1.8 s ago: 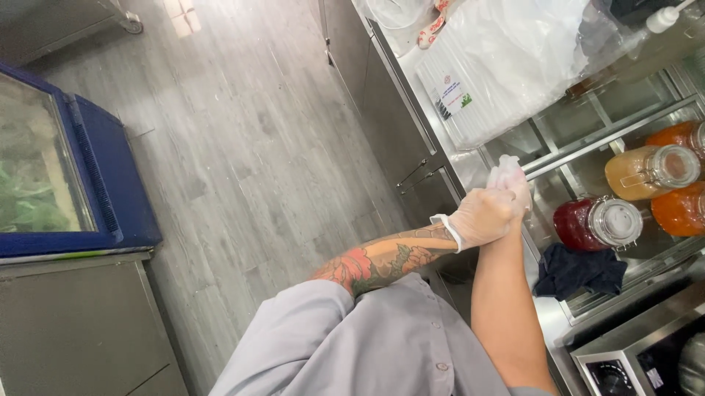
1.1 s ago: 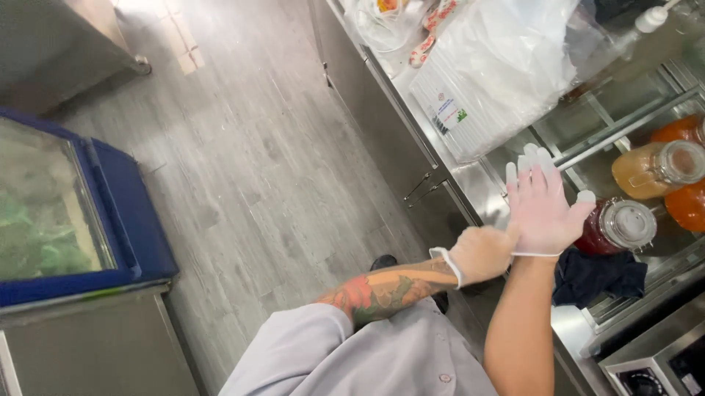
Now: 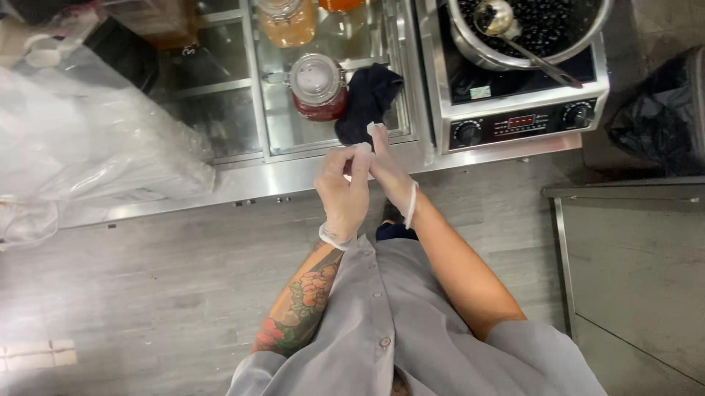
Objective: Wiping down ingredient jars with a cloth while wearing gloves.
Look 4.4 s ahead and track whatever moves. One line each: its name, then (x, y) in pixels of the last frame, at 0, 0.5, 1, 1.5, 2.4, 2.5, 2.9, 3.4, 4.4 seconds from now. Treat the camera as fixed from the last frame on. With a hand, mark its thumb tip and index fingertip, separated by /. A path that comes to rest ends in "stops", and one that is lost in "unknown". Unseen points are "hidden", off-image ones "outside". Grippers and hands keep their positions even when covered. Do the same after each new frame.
left hand: (363, 157)/(364, 156) (426, 146)/(415, 131) (367, 96)/(365, 88) (382, 163)/(373, 160) (353, 120)/(367, 136) (359, 115)/(373, 131) (381, 172)/(389, 180) (420, 147)/(392, 162) (391, 85)/(392, 79)
right hand: (365, 161)/(357, 140) (406, 71)/(397, 63) (347, 47)/(352, 34) (449, 28)/outside (348, 160)/(247, 151) (358, 186)/(265, 175) (392, 229)/(324, 232) (396, 233)/(287, 203) outside

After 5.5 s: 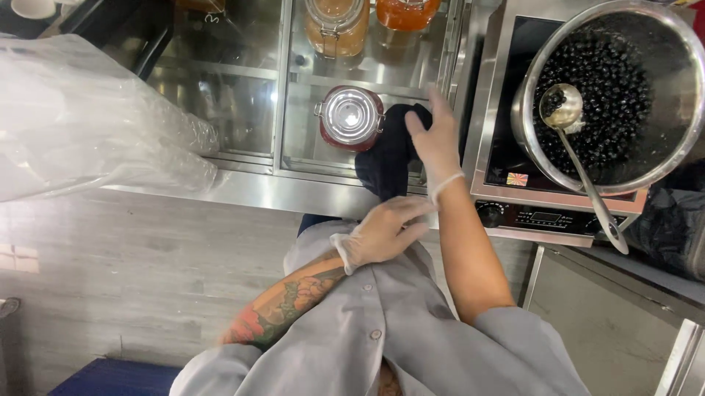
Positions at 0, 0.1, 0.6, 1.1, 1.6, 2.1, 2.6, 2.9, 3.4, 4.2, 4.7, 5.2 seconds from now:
dark navy cloth: (389, 154) (389, 154) (374, 114) (351, 91) (358, 108) (349, 101) (391, 121) (394, 125) (393, 99) (376, 93) (372, 172) (383, 118)
clip-top jar of dark red syrup: (351, 118) (351, 118) (351, 118) (342, 128) (346, 115) (342, 120) (356, 116) (362, 121) (355, 118) (366, 117) (351, 130) (358, 135)
left hand: (425, 230)/(430, 224) (399, 225)/(402, 213) (347, 151)/(317, 84) (337, 138)/(324, 91) (337, 134)/(324, 87) (339, 144)/(326, 93) (368, 151)/(339, 82) (359, 150)/(350, 74) (358, 157)/(322, 99) (393, 145)/(349, 88) (358, 141)/(313, 86) (364, 159)/(359, 80)
right hand: (418, 113)/(422, 91) (383, 143)/(417, 104) (369, 137)/(395, 98) (323, 120)/(327, 69) (333, 145)/(330, 107) (345, 114)/(345, 76) (392, 96)/(380, 85) (393, 121)/(390, 106) (384, 99)/(376, 92) (374, 91)/(362, 94) (382, 117)/(352, 119) (376, 124)/(371, 111)

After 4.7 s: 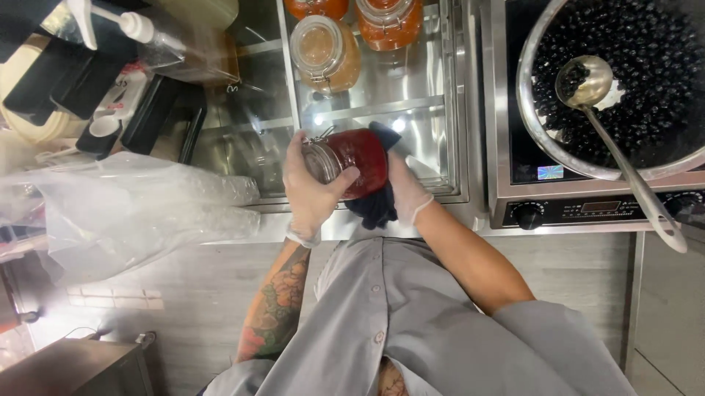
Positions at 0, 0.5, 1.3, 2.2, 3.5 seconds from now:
dark navy cloth: (378, 198) (380, 143) (408, 172) (353, 127) (356, 146)
clip-top jar of dark red syrup: (349, 163) (347, 171) (363, 167) (339, 161) (331, 175)
left hand: (353, 174)/(302, 136) (364, 190)/(338, 121) (370, 189)/(384, 125) (369, 185)/(321, 139) (355, 187)/(329, 159)
right hand: (377, 143)/(350, 151) (375, 150)/(368, 138) (391, 148)/(388, 136) (333, 126)/(359, 125) (333, 168)/(329, 136)

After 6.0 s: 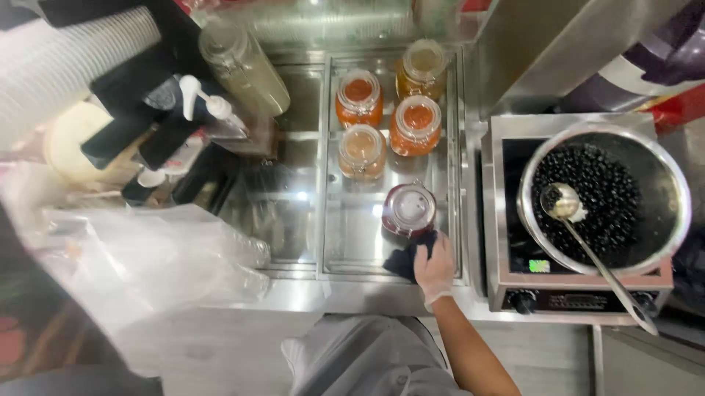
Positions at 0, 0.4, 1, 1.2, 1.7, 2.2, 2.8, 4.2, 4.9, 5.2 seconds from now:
dark navy cloth: (408, 257) (392, 261) (412, 261) (406, 263) (368, 252) (354, 228) (347, 234) (385, 244) (376, 280) (383, 257)
clip-top jar of bright red syrup: hidden (305, 233) (354, 253) (346, 257) (333, 252) (324, 244) (330, 237) (389, 284) (362, 267) (359, 255)
right hand: (422, 245)/(435, 229) (394, 260)/(400, 241) (417, 246)/(420, 234) (407, 255)/(407, 243) (369, 253)/(371, 232) (346, 226)/(352, 205) (333, 251)/(333, 219) (383, 236)/(374, 225) (393, 246)/(373, 240) (395, 228)/(369, 224)

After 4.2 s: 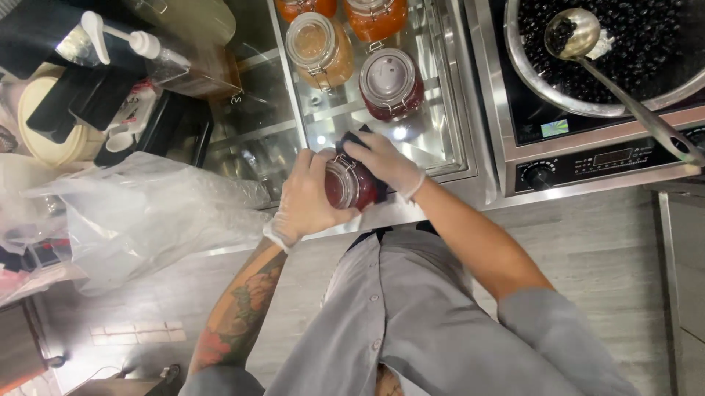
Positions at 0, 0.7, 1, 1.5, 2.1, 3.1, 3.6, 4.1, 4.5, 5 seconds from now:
dark navy cloth: (358, 148) (362, 190) (366, 165) (357, 194) (379, 181) (359, 195) (325, 206) (310, 149) (299, 123) (332, 184)
clip-top jar of bright red syrup: (348, 184) (317, 172) (321, 164) (327, 139) (335, 126) (331, 132) (301, 144) (298, 137) (305, 145) (306, 143)
left hand: (350, 208)/(327, 151) (329, 189)/(287, 158) (329, 163)/(307, 156) (345, 135)/(297, 137) (368, 128)/(319, 118) (349, 135)/(319, 98) (301, 187)/(320, 177) (317, 148)/(316, 138) (306, 114)/(302, 100) (364, 177)/(341, 164)
right hand: (352, 140)/(343, 131) (371, 150)/(349, 149) (371, 129)/(343, 133) (360, 161)/(341, 165) (380, 157)/(386, 132) (361, 168)/(366, 167) (310, 188)/(306, 167) (299, 133)/(287, 107) (301, 131)/(291, 106) (308, 127)/(295, 103)

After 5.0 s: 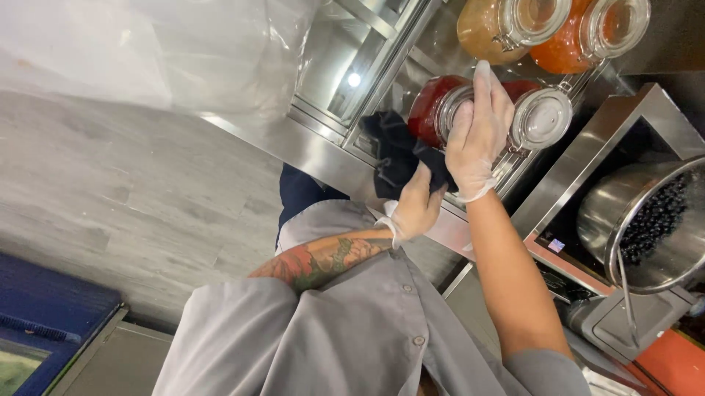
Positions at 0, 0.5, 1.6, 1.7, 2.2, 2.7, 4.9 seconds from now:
dark navy cloth: (399, 154) (465, 211) (496, 126) (498, 141) (470, 164) (448, 176) (445, 177)
clip-top jar of bright red syrup: (443, 111) (477, 126) (475, 127) (474, 124) (469, 122) stops
left hand: (440, 182)/(430, 149) (457, 194)/(475, 187) (457, 158)/(488, 99) (456, 160)/(494, 101) (454, 54)/(484, 61) (487, 113)/(477, 80) unknown
right hand: (471, 104)/(486, 67) (503, 216)/(510, 187) (463, 151)/(477, 134) (476, 154)/(498, 138) (457, 169)/(481, 157) (465, 176)/(472, 162) (446, 195)/(459, 180)

